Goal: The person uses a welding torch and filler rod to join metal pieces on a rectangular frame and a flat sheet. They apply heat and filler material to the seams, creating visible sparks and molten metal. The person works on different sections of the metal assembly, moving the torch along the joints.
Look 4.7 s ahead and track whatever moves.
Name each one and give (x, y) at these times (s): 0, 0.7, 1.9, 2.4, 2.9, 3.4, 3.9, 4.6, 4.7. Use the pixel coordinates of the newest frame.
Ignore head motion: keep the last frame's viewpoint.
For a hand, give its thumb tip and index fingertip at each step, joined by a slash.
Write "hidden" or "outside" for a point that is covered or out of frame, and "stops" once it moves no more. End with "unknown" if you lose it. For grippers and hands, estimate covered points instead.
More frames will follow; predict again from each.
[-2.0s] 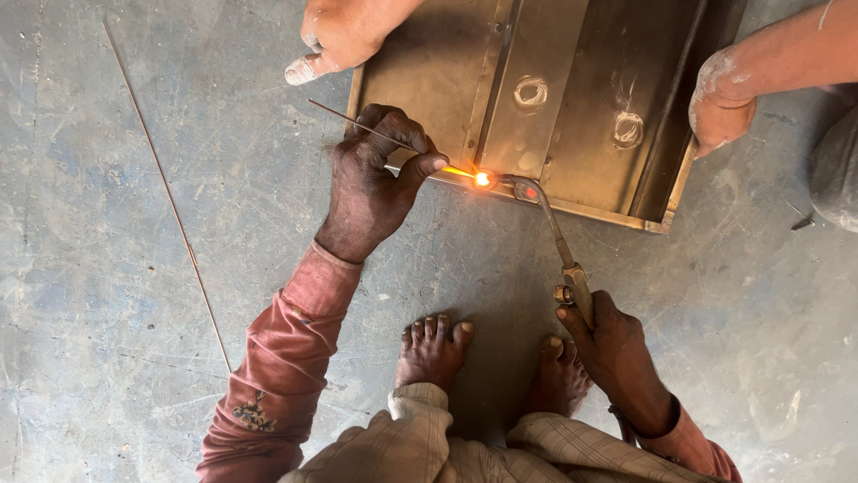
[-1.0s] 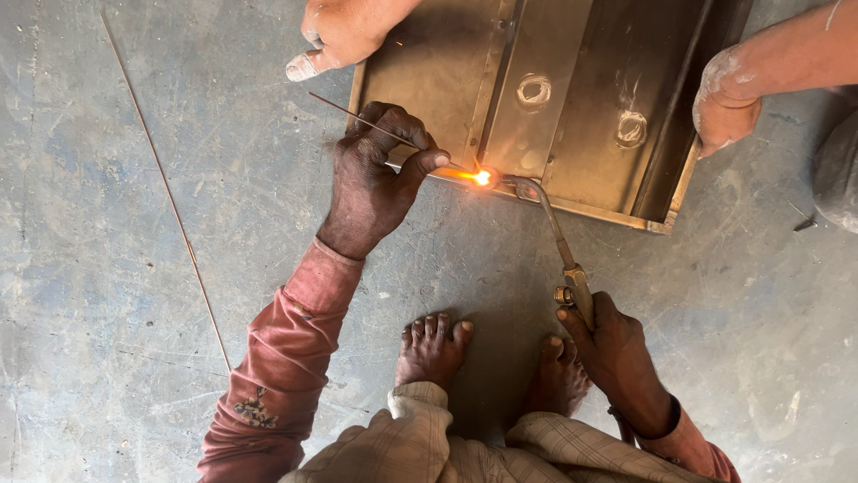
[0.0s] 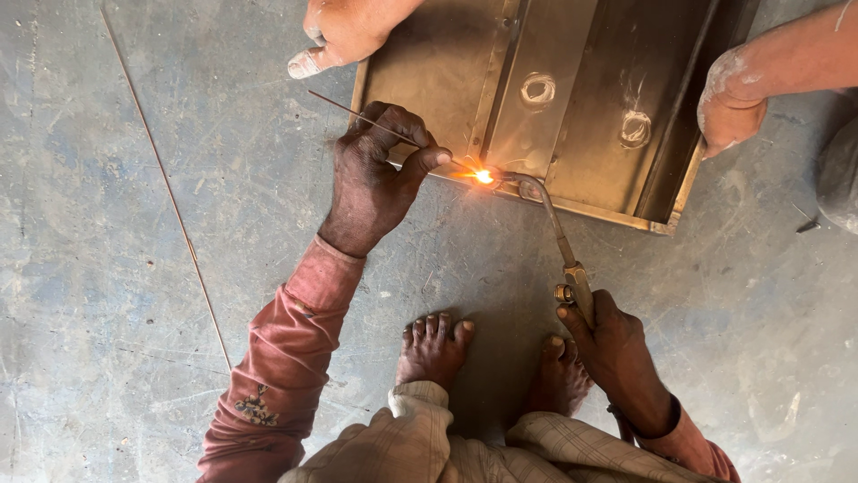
gas welding torch: (570, 260) (569, 262) (532, 292) (502, 294) (529, 314) (500, 307) (505, 333) (511, 304) (517, 290)
short thin filler rod: (393, 133) (394, 133) (401, 371) (332, 445) hidden hidden hidden (12, 451) (44, 409)
left hand: (450, 153)/(425, 144) (449, 152)/(425, 144) (438, 358)/(422, 365) (374, 420)/(366, 421) (390, 418)/(400, 415) outside outside (102, 401)/(56, 422) (131, 358)/(96, 380)
right hand: (563, 311)/(585, 314) (563, 314)/(586, 316) (533, 342)/(545, 334) (513, 345)/(525, 332) (537, 368)/(546, 353) (504, 362)/(516, 352) (512, 356)/(525, 348) (520, 360)/(524, 343) (526, 347)/(529, 332)

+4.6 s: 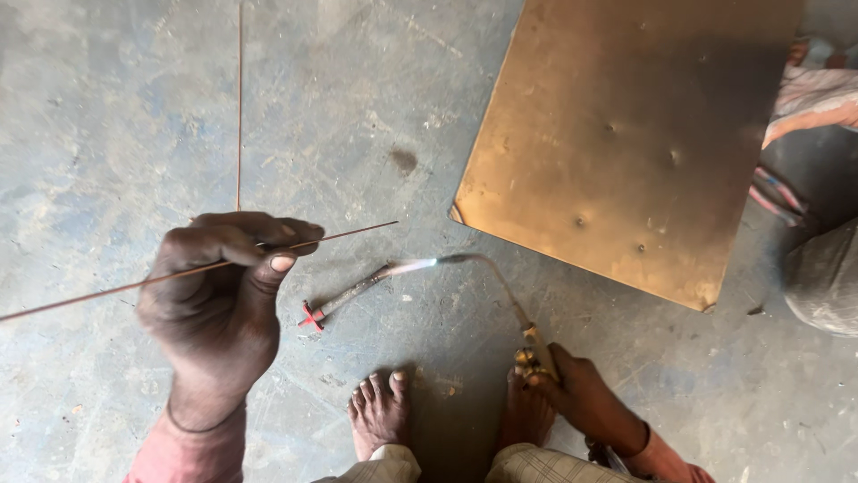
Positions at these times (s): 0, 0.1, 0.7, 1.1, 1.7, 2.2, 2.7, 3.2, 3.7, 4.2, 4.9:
gas welding torch: (527, 323) (532, 312) (530, 288) stops
short thin filler rod: (214, 266) (225, 250) (335, 210) (337, 212) (335, 212) (336, 209) (337, 208) (338, 208) (341, 208) (344, 209) (348, 210)
left hand: (286, 250)/(255, 252) (296, 233)/(272, 239) (369, 210)/(353, 206) (369, 212)/(354, 208) (370, 213)/(355, 209) (370, 210)/(354, 208) (370, 209)/(357, 208) (372, 209)/(359, 206) (375, 210)/(362, 206) (381, 210)/(367, 208) (384, 211)/(373, 208)
right hand: (531, 375)/(534, 361) (535, 365)/(537, 354) (529, 335)/(542, 332) stops

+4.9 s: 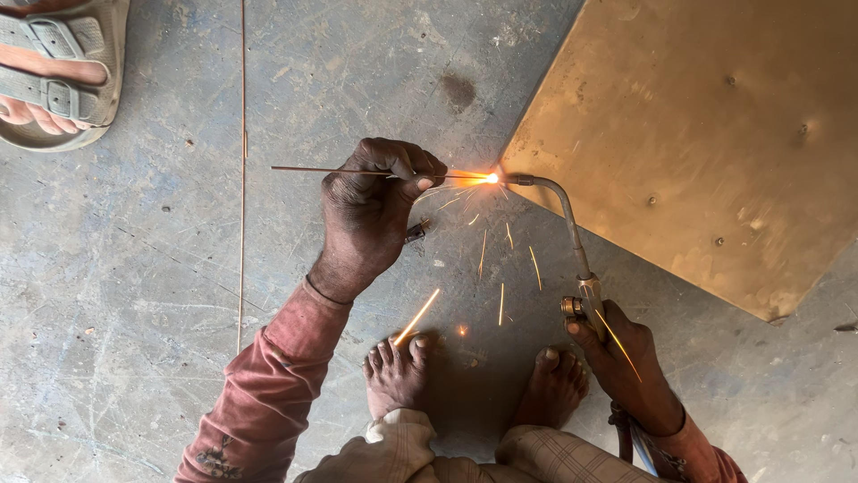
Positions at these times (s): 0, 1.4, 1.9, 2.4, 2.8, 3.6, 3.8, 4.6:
gas welding torch: (586, 272) (610, 279) (732, 371) (791, 376) (747, 375) (600, 266) stops
short thin filler rod: (381, 173) (346, 184) (536, 385) (612, 422) (652, 449) (468, 424) (463, 419) (468, 416)
left hand: (429, 178)/(415, 175) (402, 178)/(378, 174) (530, 382)/(554, 375) (608, 422)/(624, 421) (652, 429)/(682, 437) (478, 418)/(485, 402) (474, 407)/(480, 395) (479, 404)/(485, 391)
right hand: (572, 326)/(585, 320) (588, 331)/(585, 317) (693, 414)/(696, 391) (748, 419)/(741, 408) (715, 420)/(710, 410) (586, 318)/(592, 316) stops

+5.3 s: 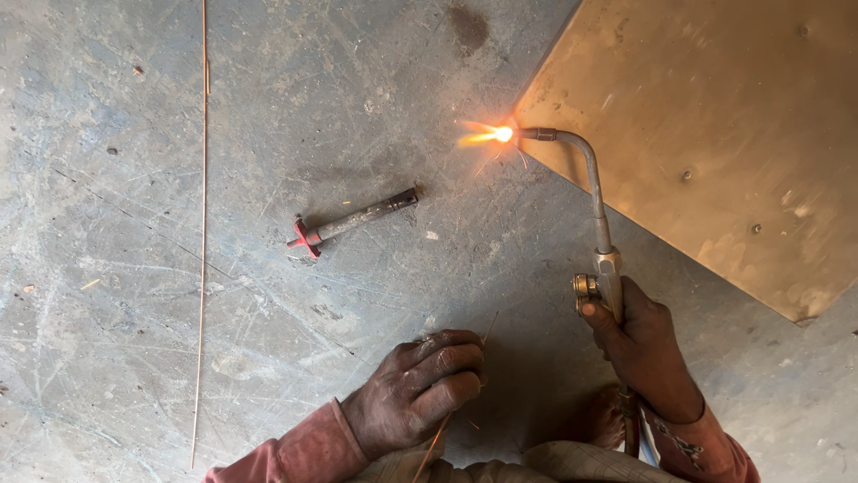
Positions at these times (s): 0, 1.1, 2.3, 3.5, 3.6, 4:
gas welding torch: (605, 248) (816, 425) (742, 423) stops
short thin filler rod: (450, 409) (651, 411) (829, 388) stops
left hand: (468, 395)/(475, 383) (622, 408)/(664, 400) (823, 376)/outside (818, 377)/(852, 394) (823, 381)/(853, 396) (825, 378)/outside
right hand: (584, 305)/(587, 296) (761, 455)/(753, 435) (722, 462)/(722, 462) stops

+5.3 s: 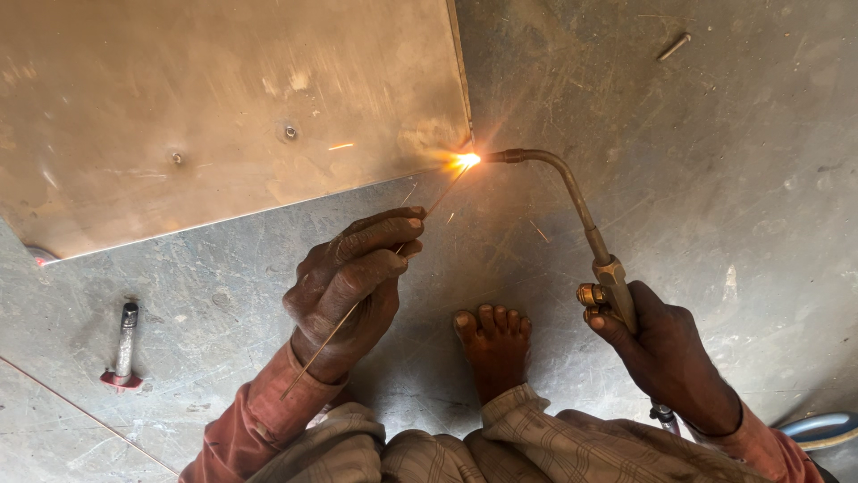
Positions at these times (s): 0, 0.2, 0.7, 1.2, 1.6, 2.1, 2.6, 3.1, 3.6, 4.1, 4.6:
gas welding torch: (603, 258) (604, 257) (604, 258) (604, 254) (603, 257) (677, 221) (723, 123) (715, 171) (712, 148) (712, 148) hidden
short thin filler rod: (381, 272) (382, 270) (383, 269) (366, 274) (363, 276) (334, 294) (182, 386) (203, 367) (216, 338) (226, 319) (226, 319)
left hand: (411, 244)/(402, 256) (408, 243)/(401, 254) (413, 238)/(404, 248) (400, 238)/(383, 256) (393, 239)/(379, 256) (366, 263)/(338, 283) (221, 332)/(200, 352) (231, 342)/(218, 344) (229, 324)/(226, 326) (239, 340)/(262, 335) (295, 384)/(273, 380)
right hand: (590, 319)/(613, 320) (593, 319)/(615, 319) (591, 314)/(613, 317) (595, 315)/(616, 314) (591, 317)/(614, 317) (659, 284)/(645, 253) (746, 159)/(689, 188) (730, 199)/(691, 209) (720, 176)/(738, 194) (652, 221)/(715, 206) (560, 309)/(575, 268)

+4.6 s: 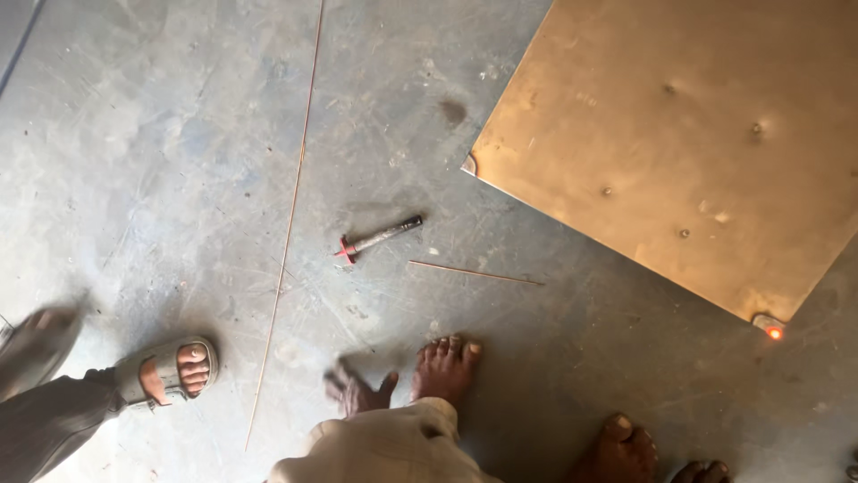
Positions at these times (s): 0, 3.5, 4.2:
gas welding torch: hidden outside (664, 271)
right hand: (656, 468)/(689, 446) (856, 370)/(835, 373) (669, 329)/(632, 318)

